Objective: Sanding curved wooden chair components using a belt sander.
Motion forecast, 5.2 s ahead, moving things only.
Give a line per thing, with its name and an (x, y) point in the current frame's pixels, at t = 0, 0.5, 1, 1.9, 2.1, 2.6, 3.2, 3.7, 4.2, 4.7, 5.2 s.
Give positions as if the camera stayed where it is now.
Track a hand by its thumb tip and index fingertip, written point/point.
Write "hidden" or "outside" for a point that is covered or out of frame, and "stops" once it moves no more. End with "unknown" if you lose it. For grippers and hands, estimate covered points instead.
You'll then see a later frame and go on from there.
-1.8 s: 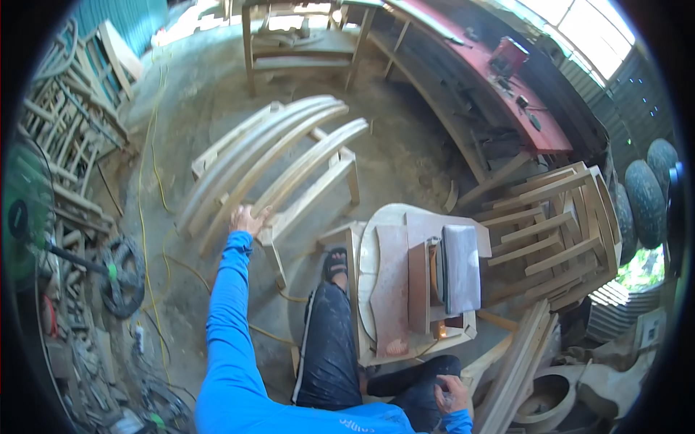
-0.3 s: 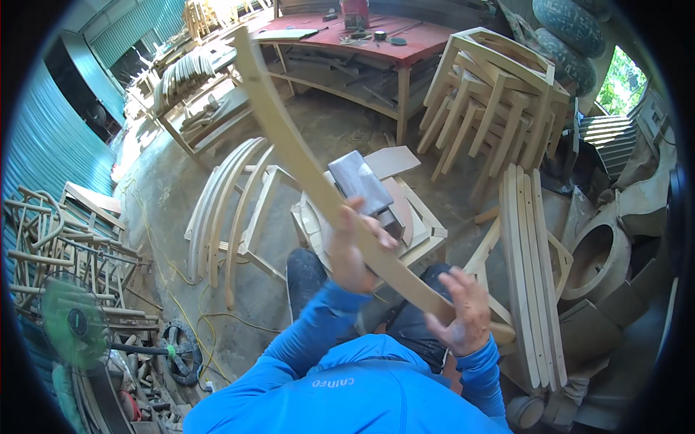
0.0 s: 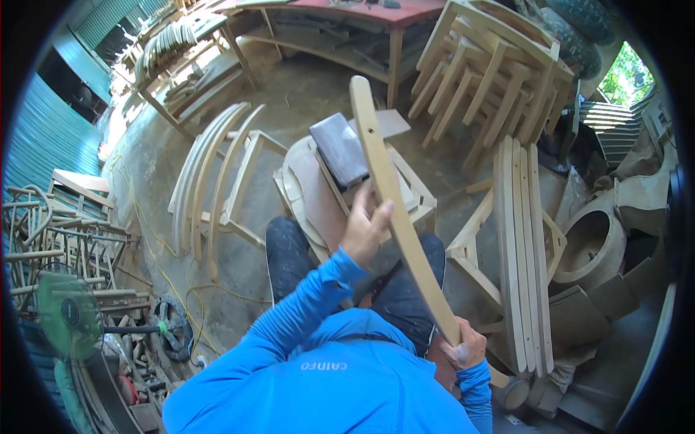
curved wooden chair slat: (404, 233) (405, 267) (382, 234) (399, 263) (392, 246) (401, 254) (367, 193) (402, 239) (385, 217) (360, 168) (372, 181)
left hand: (387, 203)/(374, 184) (369, 185)/(353, 162) (335, 144)/(316, 123) (354, 180)/(334, 154) (347, 161)/(327, 136) (355, 169)/(336, 144) (327, 119)/(310, 103) (384, 182)/(358, 156) (352, 152)/(334, 129) (333, 102)/(317, 87) (369, 154)/(346, 129)
right hand: (438, 336)/(452, 318) (452, 346)/(465, 325) (428, 297)/(434, 263) (451, 335)/(456, 304) (442, 316)/(446, 285) (464, 331)/(464, 302) (433, 270)/(430, 236) (462, 324)/(463, 295) (442, 293)/(437, 261) (399, 230)/(393, 196) (387, 226)/(385, 194)

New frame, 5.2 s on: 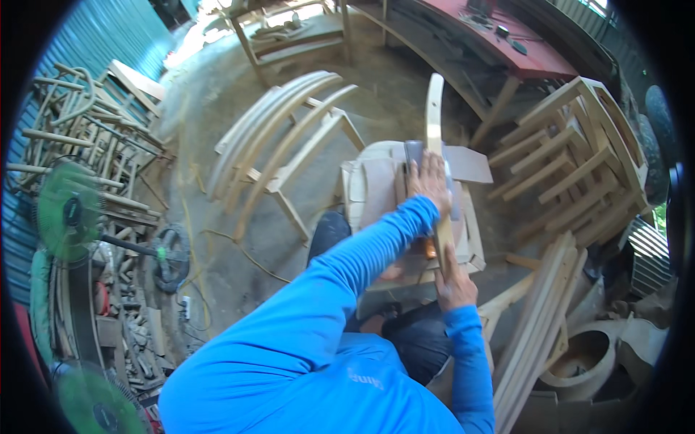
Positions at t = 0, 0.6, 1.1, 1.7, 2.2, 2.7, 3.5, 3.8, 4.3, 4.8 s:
curved wooden chair slat: (442, 222) (442, 228) (428, 180) (434, 210) (429, 169) (417, 123) (411, 128) (431, 202) (433, 187) (421, 121)
left hand: (449, 192)/(438, 156) (447, 188)/(438, 153) (429, 120)/(420, 95) (438, 201)/(425, 165) (436, 156)/(424, 126) (425, 103)/(411, 79) (416, 108)/(402, 86) (442, 188)/(430, 154) (443, 168)/(431, 137) (428, 100)/(418, 79)
right hand: (436, 274)/(450, 243) (449, 363)/(462, 338) (442, 282)/(453, 252) (447, 340)/(455, 318) (443, 293)/(447, 274) (434, 218)/(434, 197) (434, 224)/(434, 202) (437, 329)/(440, 309) (442, 308)/(442, 289) (430, 210)/(427, 190)

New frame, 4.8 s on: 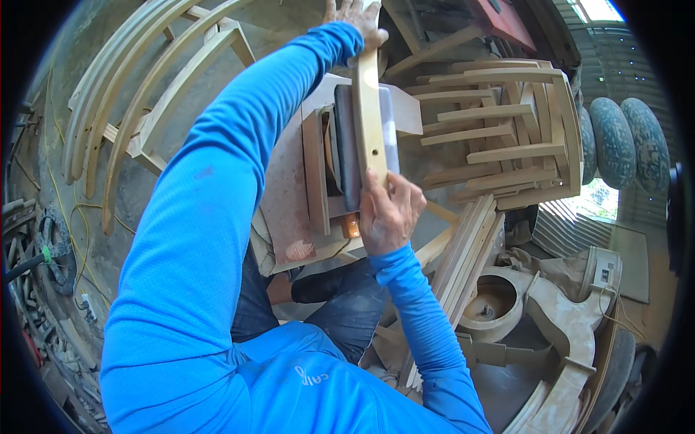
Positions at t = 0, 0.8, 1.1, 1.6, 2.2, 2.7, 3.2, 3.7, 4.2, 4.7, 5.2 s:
curved wooden chair slat: (366, 60) (355, 57) (366, 153) (366, 221) (370, 89) (364, 27) (359, 92) (363, 232) (356, 127) (359, 146) (366, 270)
left hand: (376, 29)/outside (362, 27)/outside (375, 122)/(362, 75) unknown
right hand: (365, 194)/(365, 170) (372, 193)/(374, 166) (373, 288)/(392, 264) (378, 352)/(396, 334) (376, 224)/(399, 205) (354, 105)/(383, 92) (366, 210)/(394, 193) (382, 351)/(396, 336) (378, 275)/(401, 248) (387, 292)/(407, 269) (400, 376)/(407, 363)

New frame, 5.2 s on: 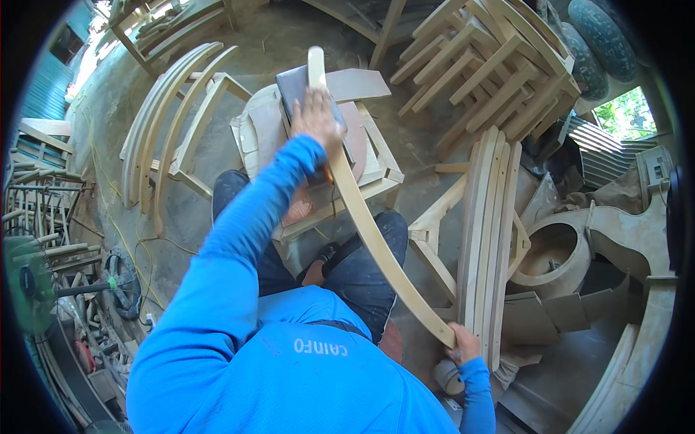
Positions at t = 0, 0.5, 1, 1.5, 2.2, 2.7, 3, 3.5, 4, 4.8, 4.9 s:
curved wooden chair slat: (357, 208) (347, 205) (327, 125) (309, 87) (380, 133) (367, 114) (361, 142) (462, 119) (358, 237) (347, 221) (342, 213)
left hand: (337, 128)/(324, 93) (332, 142)/(316, 105) (302, 43)/(292, 24) (318, 58)/(300, 38) (365, 178)/(364, 155) (376, 151)/(370, 117) (371, 149)/(360, 118) (374, 194)/(361, 156) (337, 230)/(361, 216) (324, 115)/(315, 86) (314, 101)/(305, 74)
right hand: (447, 348)/(450, 328) (453, 351)/(457, 336) (410, 268)/(415, 226) (371, 194)/(373, 154) (380, 307)/(381, 282) (404, 250)/(342, 246) (412, 242)/(338, 243) (395, 259)/(422, 235) (454, 334)/(461, 316) (401, 331)/(418, 306) (396, 318)/(413, 292)

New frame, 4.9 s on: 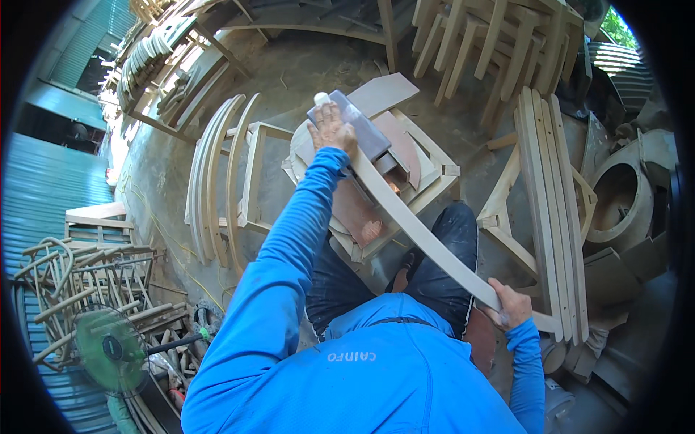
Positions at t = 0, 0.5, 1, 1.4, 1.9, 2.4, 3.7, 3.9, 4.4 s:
curved wooden chair slat: (408, 222) (418, 253) (419, 251) (397, 202) (383, 168) (396, 207) (386, 181) (395, 194) (359, 150)
left hand: (348, 125)/(329, 103) (367, 157)/(349, 129) (365, 155)/(345, 128) (343, 118)/(326, 95) (322, 84)/(306, 70) (368, 154)/(346, 129) (370, 143)/(348, 122) (380, 156)/(356, 134) (343, 106)/(324, 86)
right hand: (482, 309)/(493, 279) (491, 344)/(502, 316) (495, 339)/(499, 312) (489, 299)/(486, 268) (431, 229)/(425, 193) (478, 304)/(477, 275) (457, 272)/(452, 241) (475, 296)/(472, 268) (427, 247)/(435, 218)

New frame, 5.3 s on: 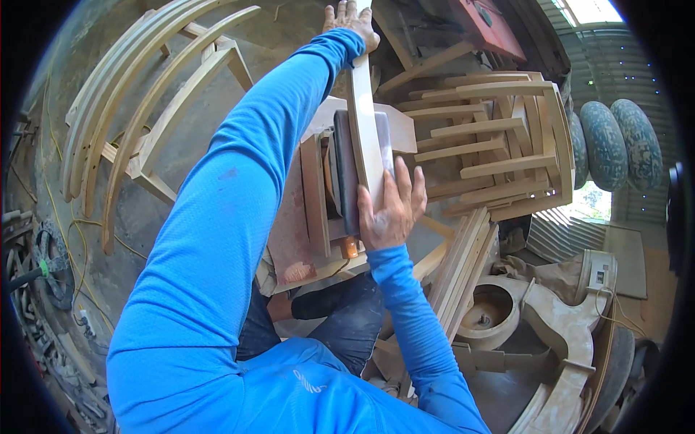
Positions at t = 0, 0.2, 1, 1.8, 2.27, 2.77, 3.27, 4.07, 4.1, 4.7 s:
curved wooden chair slat: (359, 76) (360, 50) (374, 225) (371, 111) (354, 40) (363, 127) (379, 246) (367, 70) (366, 65) (374, 51)
left hand: (374, 35)/(363, 7) (368, 35)/(358, 5) (385, 242)/(376, 199) (383, 101)/(375, 60) (370, 37)/(355, 6) (375, 110)/(360, 65) (395, 299)/(386, 256) (369, 85)/(350, 38) (367, 85)/(343, 36) (329, 145)/(302, 93)
right hand: (364, 192)/(387, 172) (359, 154)/(384, 138) (377, 342)/(395, 324) (363, 234)/(391, 211) (357, 139)/(384, 121) (372, 237)/(397, 214) (387, 361)/(402, 348) (362, 181)/(388, 162) (362, 170)/(388, 151) (369, 175)/(395, 157)

